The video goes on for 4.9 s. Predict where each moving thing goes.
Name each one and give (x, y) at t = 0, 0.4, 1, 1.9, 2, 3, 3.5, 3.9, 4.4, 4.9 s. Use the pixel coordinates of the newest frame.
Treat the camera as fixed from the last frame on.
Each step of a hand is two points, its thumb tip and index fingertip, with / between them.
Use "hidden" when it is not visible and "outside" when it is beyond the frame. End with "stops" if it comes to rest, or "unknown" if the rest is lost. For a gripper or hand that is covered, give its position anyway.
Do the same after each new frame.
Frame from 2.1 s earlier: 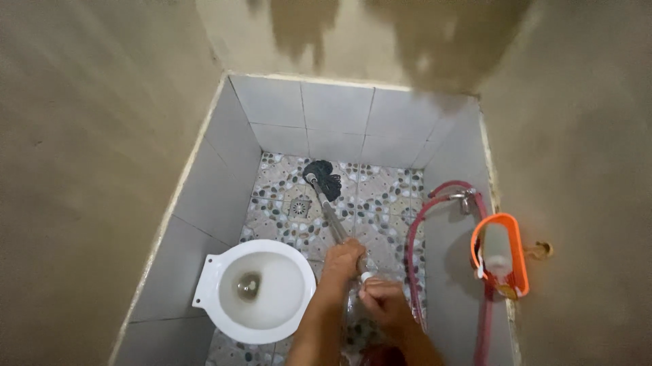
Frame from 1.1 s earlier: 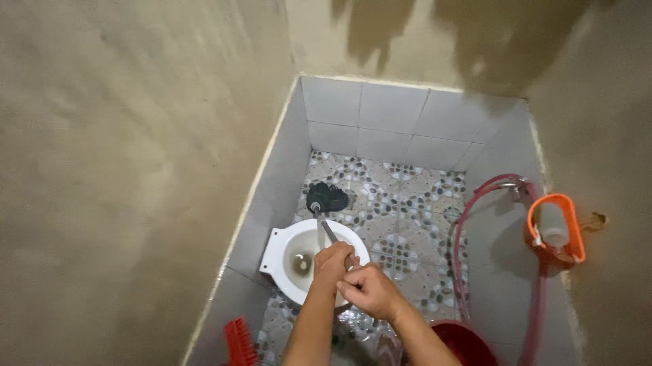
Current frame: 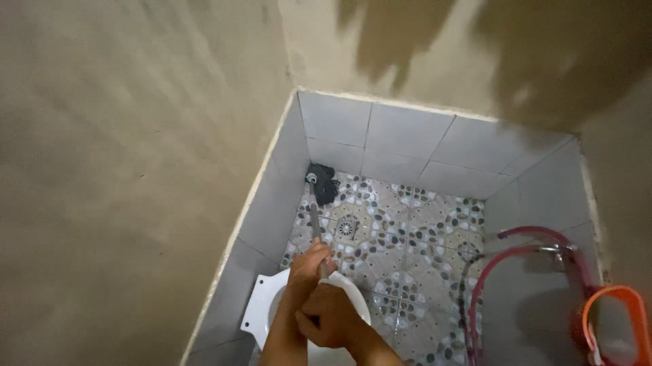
mop with dark head and metal handle: (314, 211) (313, 204) (337, 264) (486, 347) (492, 330) (529, 322) outside outside (445, 275) (453, 259)
left hand: (336, 265)/(331, 258) (317, 242)/(319, 239) (349, 296)/(354, 293) outside outside outside outside outside (453, 337)/(453, 338) (460, 308)/(453, 311)
right hand: (300, 320)/(317, 323) (307, 316)/(306, 280) outside outside outside outside outside outside outside/(447, 363) (468, 355)/(476, 355)

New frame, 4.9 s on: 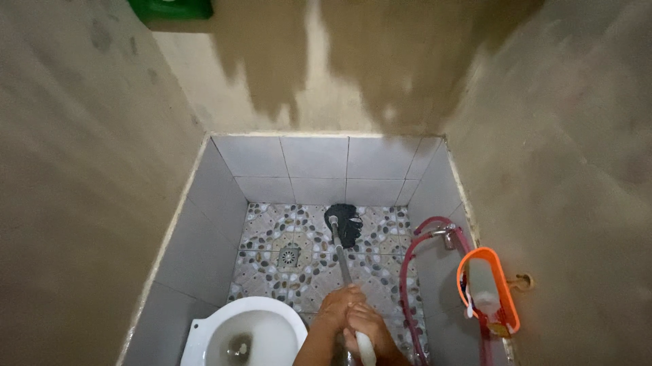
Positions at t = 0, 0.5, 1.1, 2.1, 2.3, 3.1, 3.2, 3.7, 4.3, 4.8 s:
mop with dark head and metal handle: (340, 253) (313, 341) outside (319, 266) (323, 272) outside outside outside (303, 301) (312, 229)
left hand: (360, 297)/(357, 302) outside outside outside/(332, 359) (333, 350)/(340, 332) outside outside outside (331, 361)/(325, 358) (343, 263)/(343, 266)
right hand: (348, 333)/(354, 332) outside outside (313, 346)/(321, 348) outside outside outside outside outside (310, 282)/(326, 296)

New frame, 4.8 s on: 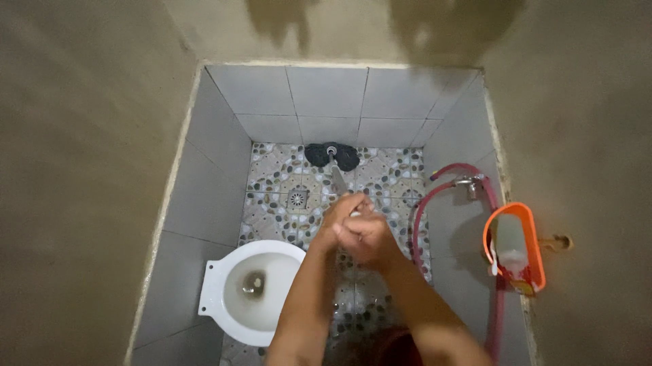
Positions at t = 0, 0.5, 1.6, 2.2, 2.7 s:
mop with dark head and metal handle: (336, 173) (336, 166) outside (365, 288) (427, 216)
left hand: (368, 210)/(367, 212) (363, 191)/(363, 196) outside/(350, 365) (369, 334)/(379, 324) (433, 262)/(434, 259)
right hand: (338, 231)/(355, 246) (343, 195)/(347, 212) outside outside (415, 273)/(423, 290)

